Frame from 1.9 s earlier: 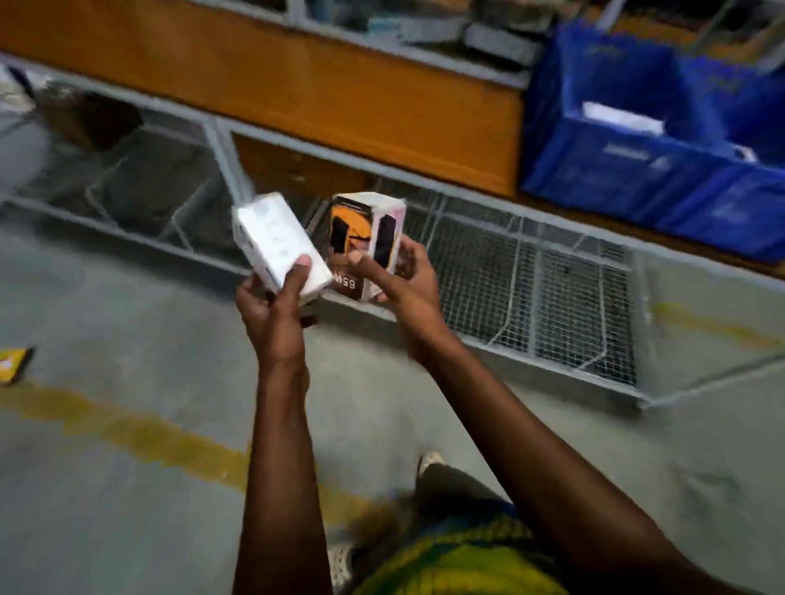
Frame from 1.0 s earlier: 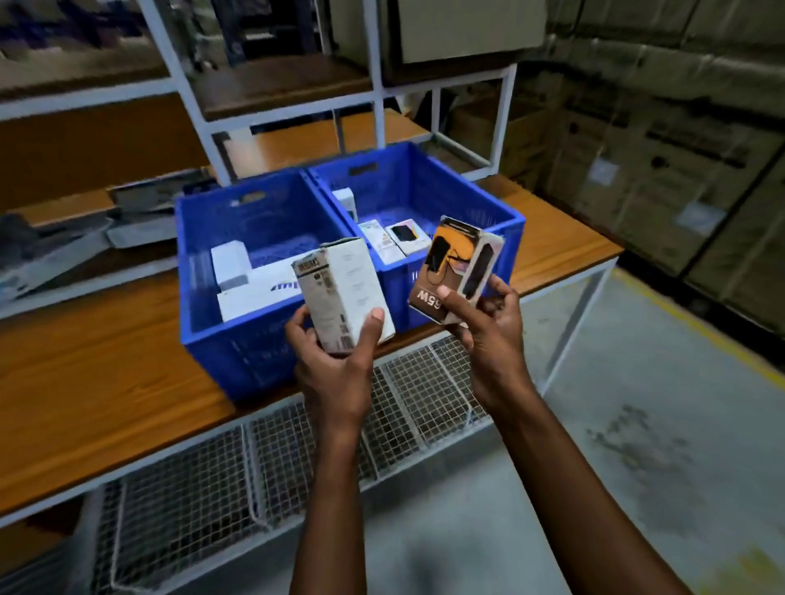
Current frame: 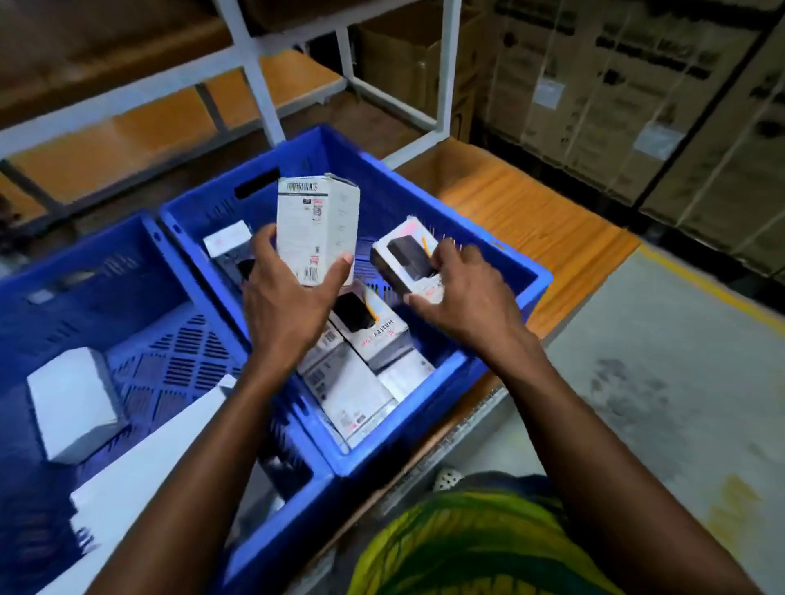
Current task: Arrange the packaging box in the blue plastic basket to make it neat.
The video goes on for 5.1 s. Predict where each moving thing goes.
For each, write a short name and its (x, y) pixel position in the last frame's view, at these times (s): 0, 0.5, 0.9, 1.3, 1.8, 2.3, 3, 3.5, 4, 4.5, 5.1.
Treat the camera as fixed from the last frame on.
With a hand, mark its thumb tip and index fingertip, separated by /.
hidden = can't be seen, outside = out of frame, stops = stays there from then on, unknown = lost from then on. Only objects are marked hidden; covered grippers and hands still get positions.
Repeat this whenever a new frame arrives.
white Halley power bank box: (316, 228) (373, 273) (378, 222) (386, 261) (396, 270) stops
white Halley power bank box: (411, 260) (396, 288) stops
white Halley power bank box: (367, 323) (367, 323) (367, 323) (367, 323) (367, 323) (367, 323) (344, 281) (255, 233) (263, 147) (261, 187) (261, 203)
left hand: (346, 254)/(276, 228) (367, 312)/(348, 268) (338, 297)/(319, 255) (347, 309)/(335, 296) (330, 305)/(322, 282) (249, 292)/(256, 281) (313, 265)/(283, 248) (281, 243)/(230, 214) (236, 188)/(225, 157) (241, 214)/(244, 205) (252, 244)/(249, 240)
right hand: (404, 303)/(435, 272) (412, 317)/(391, 217) (374, 255)/(398, 209) (401, 283)/(385, 256) (233, 237)/(228, 213) (285, 264)/(273, 246) (340, 302)/(310, 254) (300, 268)/(281, 211) (281, 176)/(264, 119) (282, 216)/(260, 182) (289, 226)/(271, 211)

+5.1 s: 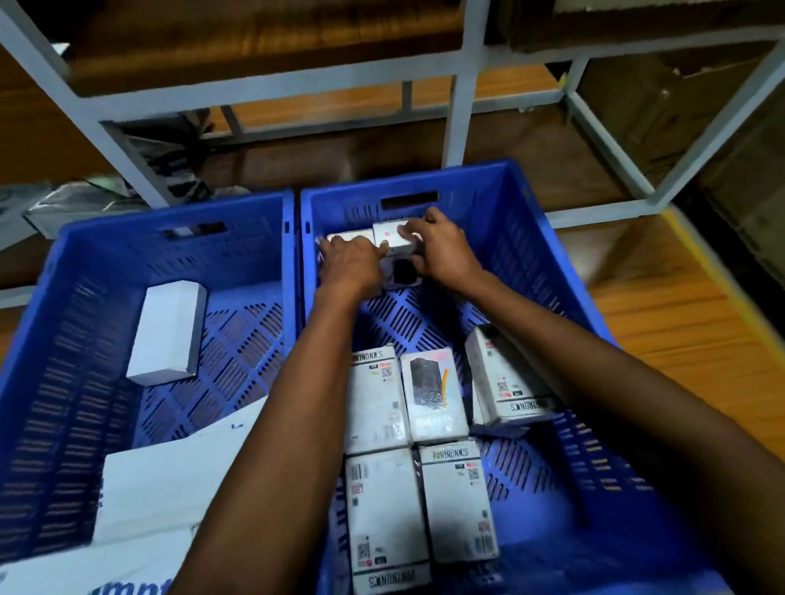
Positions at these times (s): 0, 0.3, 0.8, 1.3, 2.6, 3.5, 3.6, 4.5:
white Halley power bank box: (508, 378) (508, 378) (508, 378) (508, 378) (463, 213) (466, 241) (469, 230) (448, 233)
white Halley power bank box: (397, 253) (398, 258) (400, 243) (397, 275) stops
left hand: (373, 265)/(372, 253) (377, 283)/(368, 240) (397, 269)/(394, 227) (410, 284)/(425, 271) (422, 181)/(437, 211) (443, 252)/(455, 223) (428, 255)/(450, 223) (431, 280)/(461, 270)
right hand: (418, 259)/(409, 234) (419, 264)/(408, 231) (409, 262)/(398, 260) (480, 348)/(450, 279) (458, 250)/(493, 196) (475, 269)/(484, 211) (484, 255)/(486, 202) (471, 359)/(470, 297)

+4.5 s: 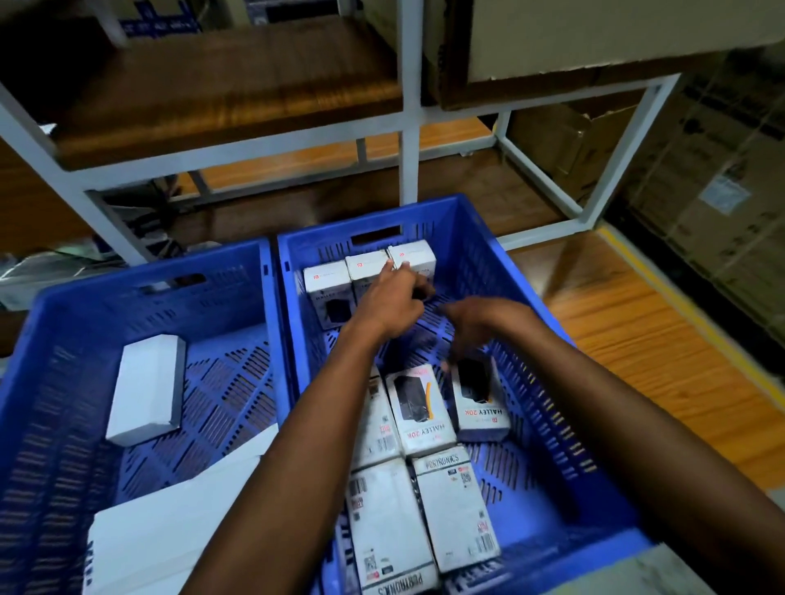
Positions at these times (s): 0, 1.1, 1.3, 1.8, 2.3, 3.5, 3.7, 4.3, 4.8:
white Halley power bank box: (480, 396) (405, 256) (432, 274) (424, 264) (391, 295) (328, 319) stops
white Halley power bank box: (420, 410) (420, 410) (420, 410) (420, 410) (420, 410) (420, 410) (423, 419) (423, 239) (418, 263)
left hand: (403, 302)/(429, 291) (396, 246)/(362, 210) (427, 263)/(417, 220) (427, 250)/(413, 229) (384, 289)/(390, 258) (361, 310)/(346, 277) (406, 321)/(402, 308) (397, 232)/(368, 252) (407, 280)/(393, 226)
right hand: (448, 371)/(440, 316) (408, 249)/(428, 238) (429, 234)/(424, 222) (447, 215)/(430, 204) (402, 286)/(400, 253) (410, 360)/(408, 335) (409, 415)/(414, 378) (433, 234)/(431, 237) (423, 262)/(427, 220)

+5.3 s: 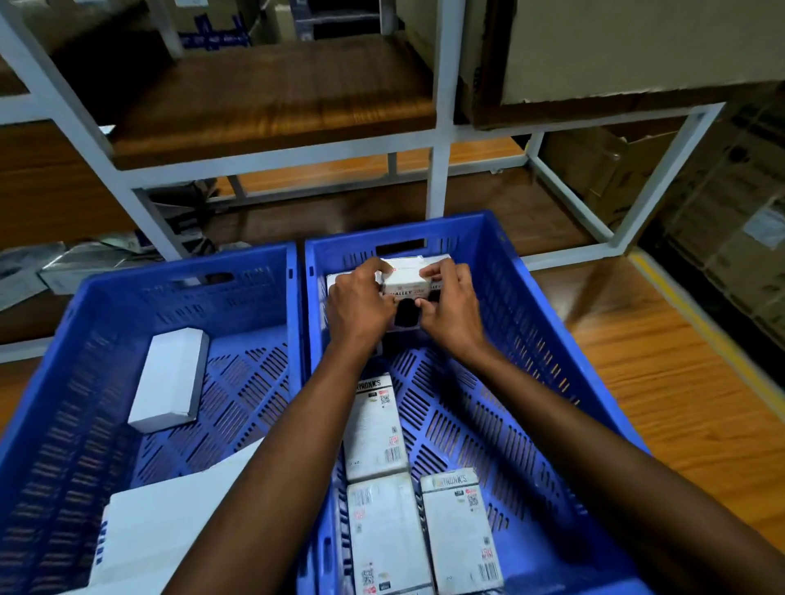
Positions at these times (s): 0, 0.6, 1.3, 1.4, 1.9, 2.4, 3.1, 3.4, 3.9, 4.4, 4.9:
white Halley power bank box: (408, 292) (403, 320) (385, 352) stops
white Halley power bank box: (374, 428) (374, 428) (376, 423) (398, 367) (438, 284) (453, 303) (435, 308) (439, 324) stops
white Halley power bank box: hidden hidden hidden (377, 435) (377, 435) (377, 435) (377, 435) (377, 435) (391, 390) (406, 274) (385, 324)
left hand: (388, 297)/(385, 269) (375, 313)/(381, 302) (380, 295)/(388, 281) (377, 268)/(382, 267) (444, 293)/(425, 269) (442, 306)/(439, 282) (421, 316)/(429, 299) (379, 296)/(402, 287) (372, 278)/(388, 269) (397, 281)/(378, 234) (388, 319)/(385, 275)
right hand: (423, 305)/(426, 278) (425, 331)/(414, 293) (366, 402)/(386, 357) (396, 344)/(411, 308) (484, 228)/(455, 236) (459, 310)/(457, 263) (448, 321)/(453, 295) (405, 330)/(409, 315) (380, 373)/(401, 339) (411, 285)/(434, 263) (404, 312)/(410, 294)

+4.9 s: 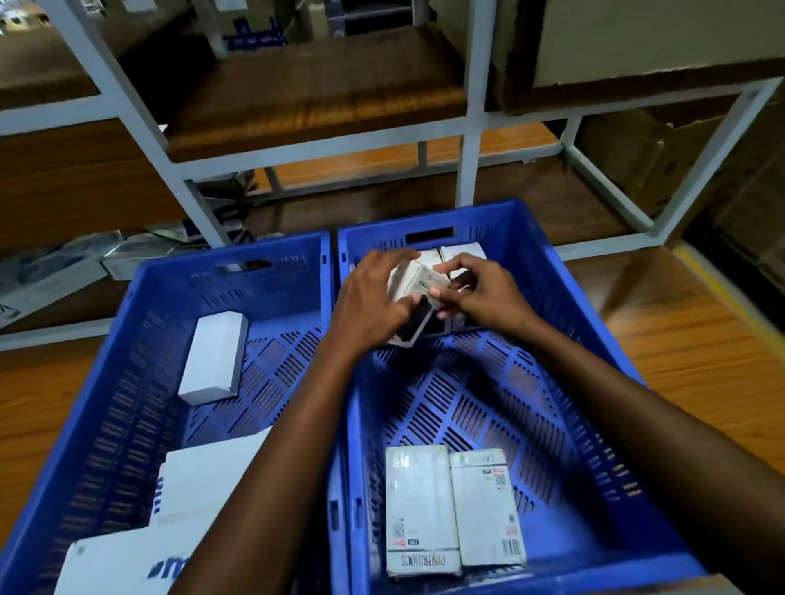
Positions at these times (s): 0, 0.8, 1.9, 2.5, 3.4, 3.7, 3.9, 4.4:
white Halley power bank box: (415, 303) (392, 342) (373, 347) stops
white Halley power bank box: (421, 509) (421, 509) (375, 272) (380, 285) (428, 311) (430, 327) (429, 345) (418, 346)
left hand: (417, 301)/(415, 259) (389, 335)/(385, 315) (388, 281)/(344, 261) (380, 274)/(357, 253) (415, 363)/(423, 289) (412, 379)/(421, 308) (422, 372)/(428, 313) (423, 400)/(427, 382)
right hand: (432, 296)/(439, 279) (414, 338)/(418, 302) (395, 293)/(408, 264) (420, 257)/(405, 270) (449, 320)/(443, 297) (452, 339)/(448, 315) (437, 328)/(440, 312) (472, 514)/(474, 481)

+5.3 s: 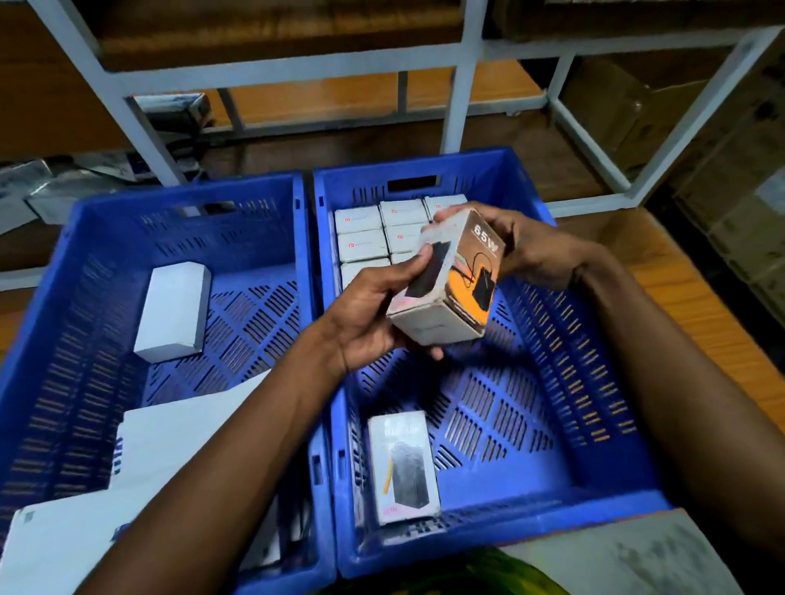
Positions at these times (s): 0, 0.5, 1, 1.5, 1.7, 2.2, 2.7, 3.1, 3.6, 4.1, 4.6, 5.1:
white Halley power bank box: (448, 277) (427, 252) (470, 232) (458, 268) (461, 275) (472, 279) stops
white Halley power bank box: (404, 466) (404, 466) (404, 466) (404, 466) (404, 466) (404, 466) (408, 374) (437, 237) (415, 235) (398, 291) (381, 322) (373, 339)
left hand: (437, 254)/(467, 268) (433, 261)/(399, 225) (447, 305)/(421, 233) (420, 328)/(459, 277) (418, 340)/(440, 320) (408, 361)/(401, 353) (390, 265)/(404, 256) (426, 270)/(401, 241) (406, 275)/(374, 222) (391, 296)/(383, 253) (380, 313)/(362, 281) (373, 321)/(359, 299)
right hand: (474, 292)/(432, 227) (443, 254)/(436, 203) (481, 259)/(473, 185) (478, 286)/(469, 239) (478, 291)/(476, 249) (436, 424)/(426, 385) (418, 363)/(419, 324) (464, 211)/(472, 200) (448, 242)/(446, 201) (410, 298)/(408, 259) (386, 338)/(389, 300) (362, 332)/(371, 301)

